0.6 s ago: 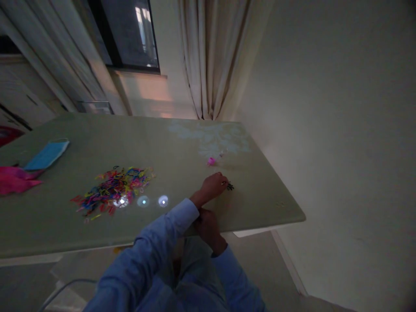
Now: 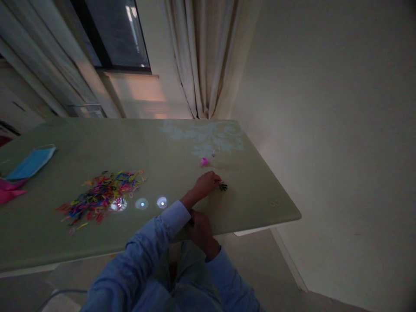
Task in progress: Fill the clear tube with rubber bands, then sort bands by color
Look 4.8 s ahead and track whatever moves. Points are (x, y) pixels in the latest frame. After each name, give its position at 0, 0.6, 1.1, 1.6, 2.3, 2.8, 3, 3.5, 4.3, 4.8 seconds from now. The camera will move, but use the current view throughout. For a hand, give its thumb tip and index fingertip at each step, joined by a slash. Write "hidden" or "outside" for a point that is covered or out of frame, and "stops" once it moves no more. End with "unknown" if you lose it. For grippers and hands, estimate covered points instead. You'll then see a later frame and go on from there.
black rubber band: hidden hidden hidden hidden hidden hidden (133, 178) (128, 174) (127, 183) (204, 183)
left hand: (219, 181)/(221, 183) (157, 215)/(161, 212) (156, 215)/(161, 214) (157, 215)/(162, 215) (156, 215)/(162, 214) (157, 215)/(162, 215) (156, 215)/(162, 215) (156, 215)/(162, 215) (155, 215)/(161, 215) (152, 214)/(157, 214)
right hand: (183, 220)/(179, 215) (182, 209)/(182, 209) (137, 175)/(136, 173) (135, 181)/(133, 182) (128, 178)/(129, 179) (131, 180)/(134, 183) (132, 179)/(133, 183) (126, 175)/(129, 177) (128, 185)/(135, 187) (204, 182)/(206, 184)

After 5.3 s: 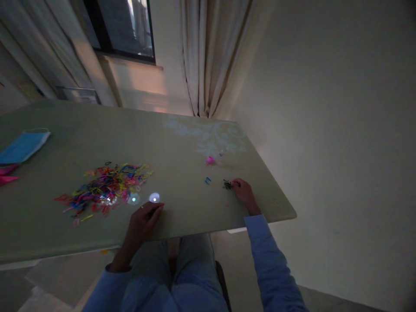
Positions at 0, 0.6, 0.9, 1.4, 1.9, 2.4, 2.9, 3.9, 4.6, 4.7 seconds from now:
black rubber band: hidden hidden hidden hidden hidden hidden (78, 197) (151, 188) (226, 181) (226, 182)
left hand: (162, 208)/(162, 207) (161, 207)/(164, 207) (126, 206)/(132, 204) (70, 218)/(76, 214) (60, 222)/(73, 220) (68, 214)/(77, 213) (74, 204)/(73, 209) (145, 191)/(148, 194) (226, 181)/(225, 183) (226, 181)/(224, 183)
right hand: (232, 183)/(230, 184) (210, 200)/(207, 199) (178, 211)/(175, 211) (182, 206)/(183, 205) (183, 205)/(184, 204) (183, 206)/(183, 204) (183, 207)/(183, 205) (183, 207)/(180, 206) (185, 212)/(180, 213) (185, 210)/(180, 211)

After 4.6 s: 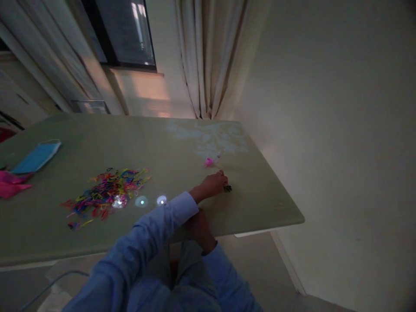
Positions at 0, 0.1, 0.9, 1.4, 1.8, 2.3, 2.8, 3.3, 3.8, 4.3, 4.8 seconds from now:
black rubber band: (71, 226) (71, 226) (71, 226) (71, 226) (71, 226) (71, 226) (76, 222) (79, 217) (71, 199) (105, 201) (225, 184)
left hand: (225, 184)/(225, 186) (225, 184)/(224, 186) (173, 197)/(175, 195) (149, 211)/(152, 212) (151, 214)/(156, 210) (154, 218)/(158, 217) (153, 216)/(157, 214) (153, 215)/(157, 213) (150, 215)/(154, 217) (145, 212)/(149, 213) (143, 211)/(147, 211)
right hand: (183, 216)/(178, 218) (183, 214)/(178, 215) (180, 212)/(176, 213) (149, 185)/(149, 183) (95, 209)/(95, 208) (84, 224)/(85, 227) (87, 217)/(89, 220) (85, 213)/(91, 216) (74, 194)/(91, 198) (119, 195)/(128, 199) (227, 182)/(227, 185)

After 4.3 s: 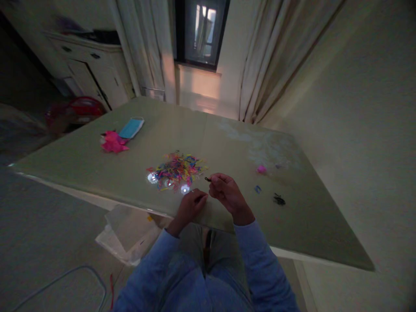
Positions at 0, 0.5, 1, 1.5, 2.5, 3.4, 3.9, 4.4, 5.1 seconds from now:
black rubber band: (207, 179) (287, 196) (285, 200) hidden hidden hidden hidden hidden hidden
pink rubber band: hidden hidden hidden hidden hidden (219, 193) (269, 201) (279, 214) (278, 218)
left hand: (206, 196)/(207, 199) (206, 195)/(204, 196) (206, 194)/(204, 196) (206, 194)/(205, 196) (180, 185)/(181, 187) (217, 191)/(215, 195) (269, 200)/(264, 203) (276, 214)/(274, 215) (236, 199)/(236, 201)
right hand: (213, 178)/(212, 182) (289, 196)/(284, 198) (286, 199)/(282, 200) (250, 209)/(244, 208) (242, 206)/(238, 205) (242, 205)/(237, 205) (236, 211)/(231, 209) unknown

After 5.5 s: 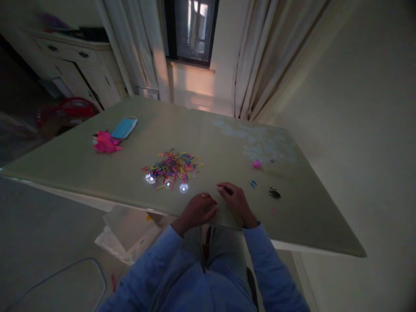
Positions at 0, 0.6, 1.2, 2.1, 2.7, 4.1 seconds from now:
pink rubber band: hidden (186, 181) (207, 181) (282, 211) (278, 212) hidden
left hand: (216, 208)/(216, 206) (216, 213)/(216, 210) (214, 211)/(218, 207) (214, 206)/(214, 208) (213, 205)/(212, 205) (182, 182)/(181, 185)
right hand: (219, 188)/(215, 186) (186, 182)/(186, 183) (211, 180)/(207, 181) (285, 210)/(280, 209) (281, 212)/(273, 209) (236, 209)/(233, 208)

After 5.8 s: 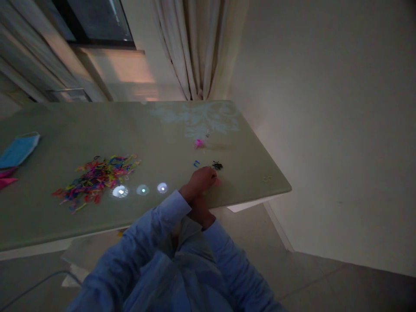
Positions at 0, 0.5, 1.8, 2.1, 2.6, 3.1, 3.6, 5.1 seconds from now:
pink rubber band: hidden hidden (133, 178) (135, 176) (149, 174) (175, 184) (223, 182) hidden
left hand: (215, 178)/(214, 181) (214, 180)/(214, 182) (147, 206)/(150, 205) (147, 206)/(150, 205) (146, 205)/(149, 206) (145, 203)/(148, 203) (146, 203)/(148, 202) (123, 174)/(127, 173)

